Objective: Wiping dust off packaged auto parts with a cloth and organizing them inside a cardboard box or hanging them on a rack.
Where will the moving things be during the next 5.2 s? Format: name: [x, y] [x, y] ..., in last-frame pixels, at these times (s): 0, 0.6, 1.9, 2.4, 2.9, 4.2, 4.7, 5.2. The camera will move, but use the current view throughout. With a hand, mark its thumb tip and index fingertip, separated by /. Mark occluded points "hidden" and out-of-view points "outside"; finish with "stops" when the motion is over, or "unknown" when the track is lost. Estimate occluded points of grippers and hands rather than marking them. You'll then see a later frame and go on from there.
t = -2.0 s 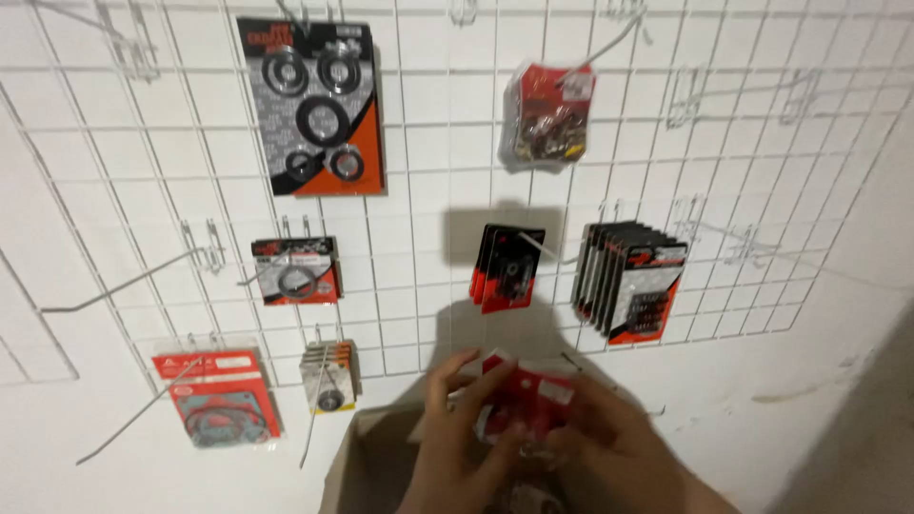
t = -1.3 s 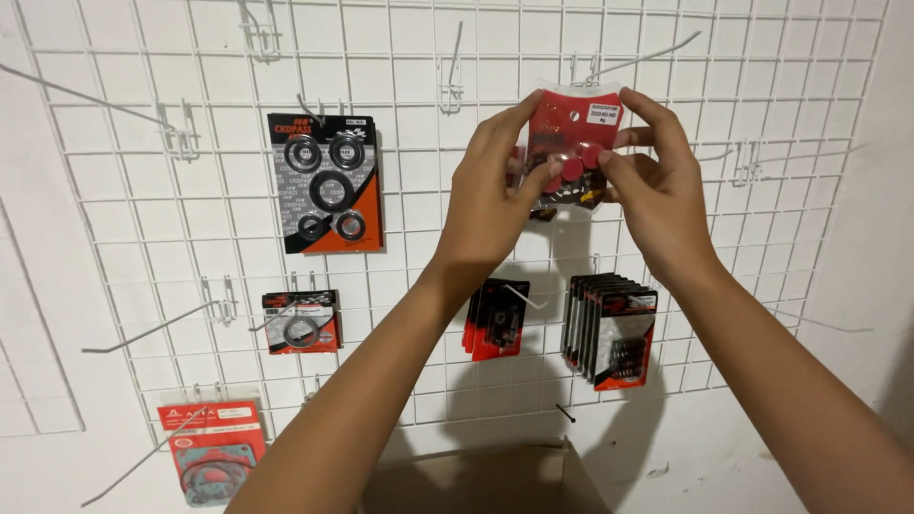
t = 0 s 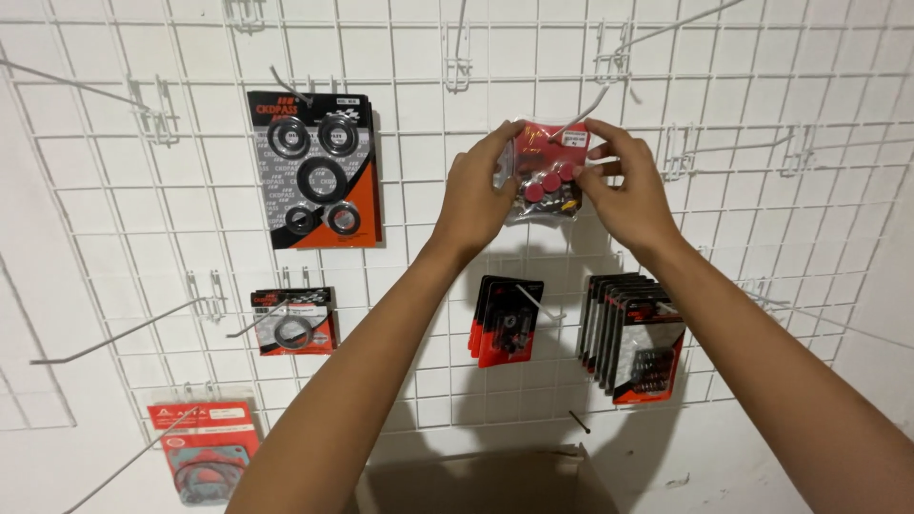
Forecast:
red blister pack of roller weights: [548, 171] [543, 238] stops
dark grey and yellow cloth: hidden hidden outside outside outside [490, 511] outside outside
left hand: [516, 181]/[522, 120] [527, 218]/[507, 165] outside outside outside [440, 503]/[469, 504] [434, 509]/[468, 513] [440, 509]/[469, 511]
right hand: [578, 172]/[590, 126] [628, 204]/[645, 153] outside outside outside outside/[492, 501] outside/[490, 498] outside

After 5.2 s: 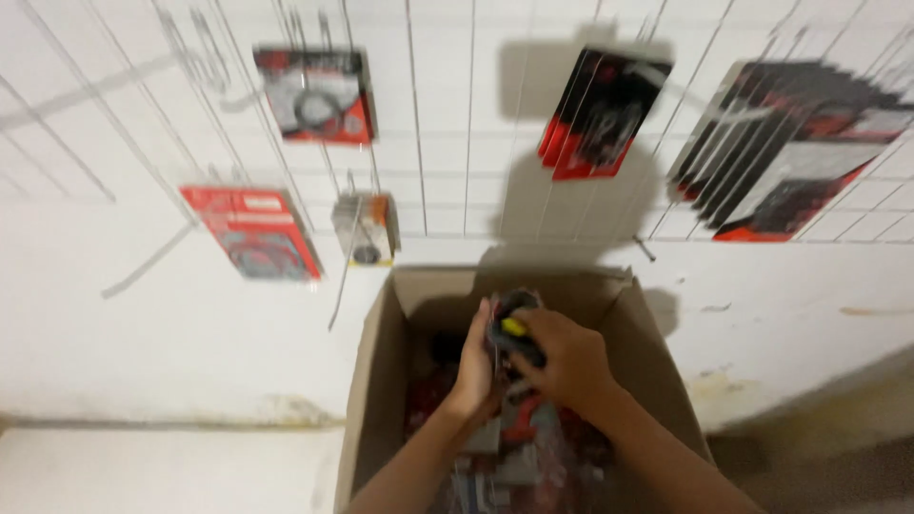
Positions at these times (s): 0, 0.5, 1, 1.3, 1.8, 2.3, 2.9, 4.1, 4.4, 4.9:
dark grey and yellow cloth: [514, 330] [545, 306] [508, 349] [511, 341] [559, 302] [512, 317] [555, 296] [528, 330] [544, 312] [509, 357]
red blister pack of small parts: [504, 351] [513, 336] [522, 322] [520, 329] [522, 345] [510, 345] [523, 337] [512, 360] [515, 342] [519, 331]
left hand: [486, 297]/[514, 301] [483, 299]/[526, 306] [490, 304]/[527, 309] [496, 307]/[539, 315] [489, 305]/[532, 319] [494, 302]/[518, 334] [492, 303]/[532, 311] [493, 296]/[529, 307] [485, 295]/[531, 309] [494, 302]/[525, 315]
right hand: [510, 356]/[521, 311] [532, 332]/[545, 289] [511, 374]/[506, 329] [516, 366]/[521, 317] [545, 324]/[557, 284] [515, 340]/[522, 302] [545, 325]/[553, 285] [525, 354]/[524, 325] [537, 345]/[538, 312] [509, 377]/[502, 347]

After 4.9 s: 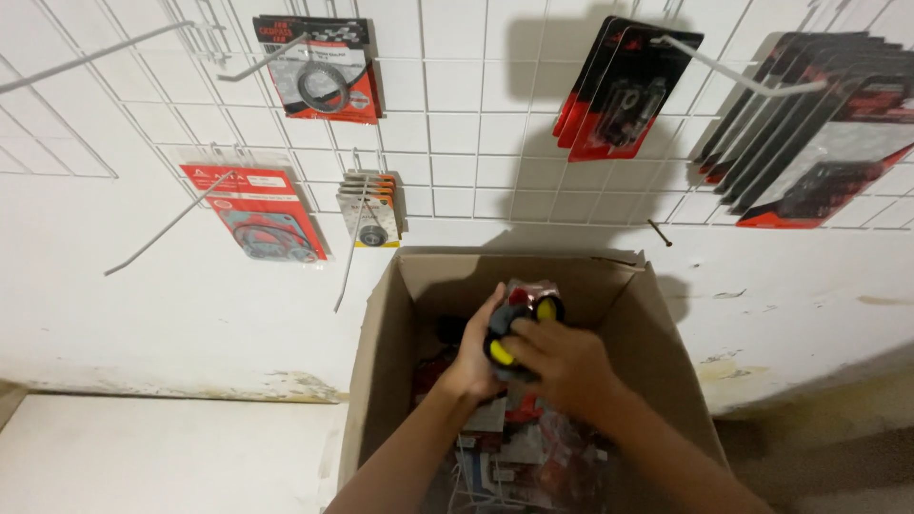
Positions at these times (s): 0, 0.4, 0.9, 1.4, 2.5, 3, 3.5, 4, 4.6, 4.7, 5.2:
dark grey and yellow cloth: [516, 340] [516, 337] [535, 328] [554, 311] [527, 341] [516, 340] [559, 299] [541, 300] [558, 296] [567, 289] [522, 319]
red blister pack of small parts: [526, 314] [525, 311] [497, 304] [501, 312] [494, 305] [518, 313] [526, 333] [527, 341] [525, 324] [527, 324] [519, 342]
left hand: [501, 284]/[533, 298] [494, 278]/[527, 292] [447, 270]/[506, 274] [453, 280]/[513, 279] [449, 278]/[511, 278] [490, 289]/[534, 303] [499, 291]/[538, 305] [505, 288]/[529, 302] [493, 288]/[537, 286] [497, 290]/[535, 290] [501, 294]/[528, 291]
right hand: [514, 359]/[508, 330] [517, 359]/[515, 330] [531, 359]/[534, 338] [542, 336]/[548, 306] [511, 355]/[519, 326] [519, 364]/[517, 332] [543, 319]/[549, 292] [531, 315]/[540, 291] [545, 313]/[554, 285] [552, 301]/[562, 280] [525, 342]/[524, 304]

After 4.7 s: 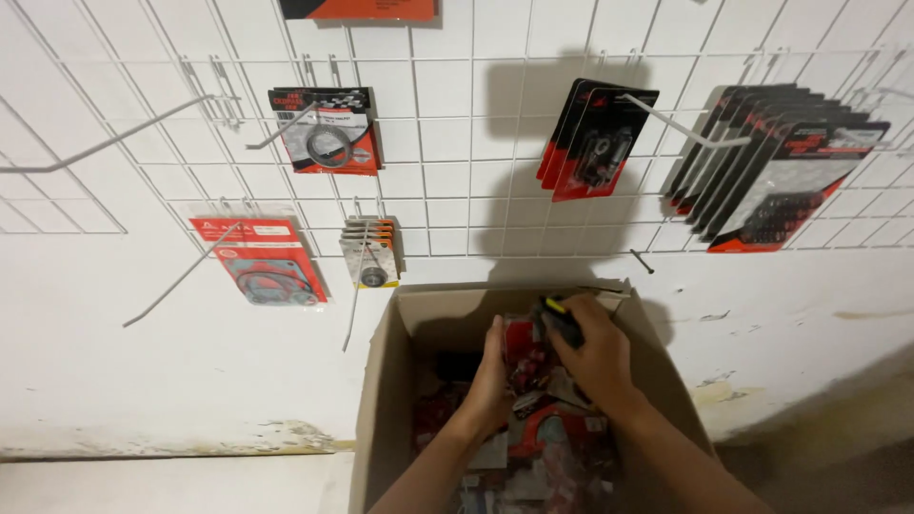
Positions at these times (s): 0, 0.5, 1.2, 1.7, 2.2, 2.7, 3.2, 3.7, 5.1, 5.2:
dark grey and yellow cloth: [561, 318] [521, 350] [511, 374] [532, 352] [517, 356] [551, 325] [547, 348] [558, 335] [533, 373] [511, 396]
red blister pack of small parts: [526, 354] [519, 373] [527, 346] [523, 377] [516, 345] [525, 360] [503, 340] [528, 370] [498, 354] [489, 355]
left hand: [495, 322]/[531, 321] [499, 326]/[525, 322] [503, 319]/[538, 334] [511, 312]/[532, 322] [500, 296]/[533, 312] [511, 311]/[511, 315] [462, 316]/[500, 320] [496, 326]/[528, 336] [453, 333]/[482, 338] [444, 331]/[472, 335]
right hand: [548, 331]/[556, 310] [525, 372]/[521, 335] [512, 392]/[507, 360] [528, 386]/[515, 356] [516, 377]/[518, 345] [537, 346]/[543, 322] [547, 365]/[547, 333] [560, 356]/[555, 321] [524, 397]/[528, 371] [508, 415]/[514, 389]

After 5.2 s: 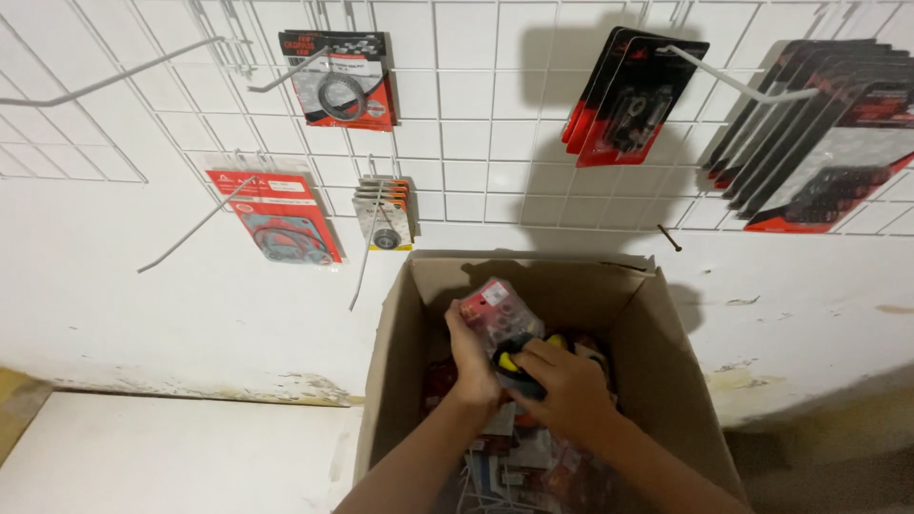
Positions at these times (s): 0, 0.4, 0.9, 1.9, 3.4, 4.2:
dark grey and yellow cloth: [520, 364] [531, 352] [599, 300] [588, 322] [581, 348] [596, 329]
red blister pack of small parts: [500, 321] [498, 322] [511, 311] [541, 314] [531, 315] [561, 323]
left hand: [455, 295]/[484, 301] [450, 299]/[477, 305] [466, 282]/[489, 291] [567, 321]/[556, 310] [540, 333]/[544, 275] [559, 351]/[568, 294]
right hand: [515, 383]/[523, 357] [517, 373]/[529, 351] [581, 294]/[600, 284] [569, 283]/[596, 289] [574, 317]/[570, 325] [592, 297]/[590, 310]

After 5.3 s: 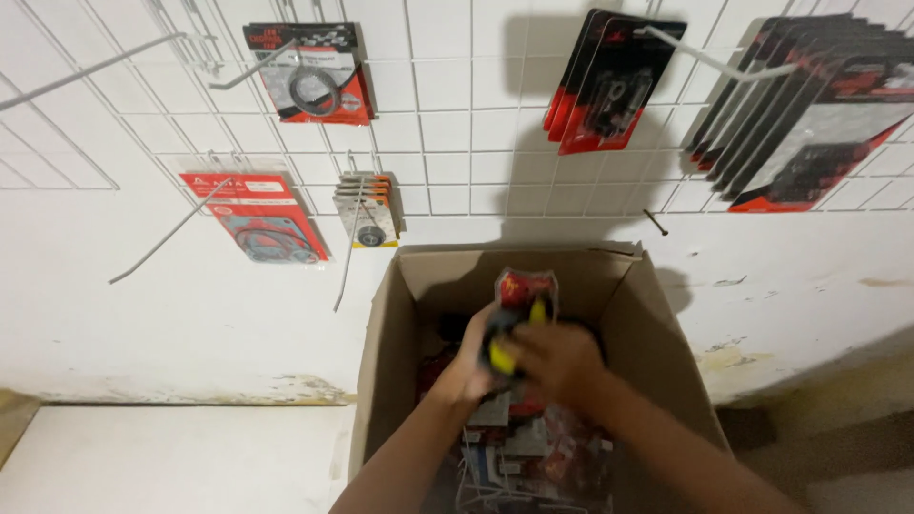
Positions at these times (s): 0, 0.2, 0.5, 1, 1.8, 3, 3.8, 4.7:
dark grey and yellow cloth: [508, 344] [524, 280] [503, 327] [527, 301] [533, 294] [520, 313] [504, 340] [523, 317]
red blister pack of small parts: [524, 307] [515, 320] [513, 303] [510, 320] [514, 322] [520, 282] [527, 300] [527, 294]
left hand: [514, 289]/[532, 311] [505, 287]/[524, 308] [497, 284]/[514, 303] [502, 286]/[520, 303] [511, 299]/[527, 307] [536, 278]/[547, 279] [531, 301]/[528, 301] [524, 275]/[542, 290]
right hand: [515, 375]/[506, 341] [515, 300]/[526, 271] [500, 360]/[498, 319] [516, 315]/[526, 292] [532, 324]/[531, 294] [511, 342]/[513, 304] [497, 364]/[505, 329] [511, 343]/[519, 309]

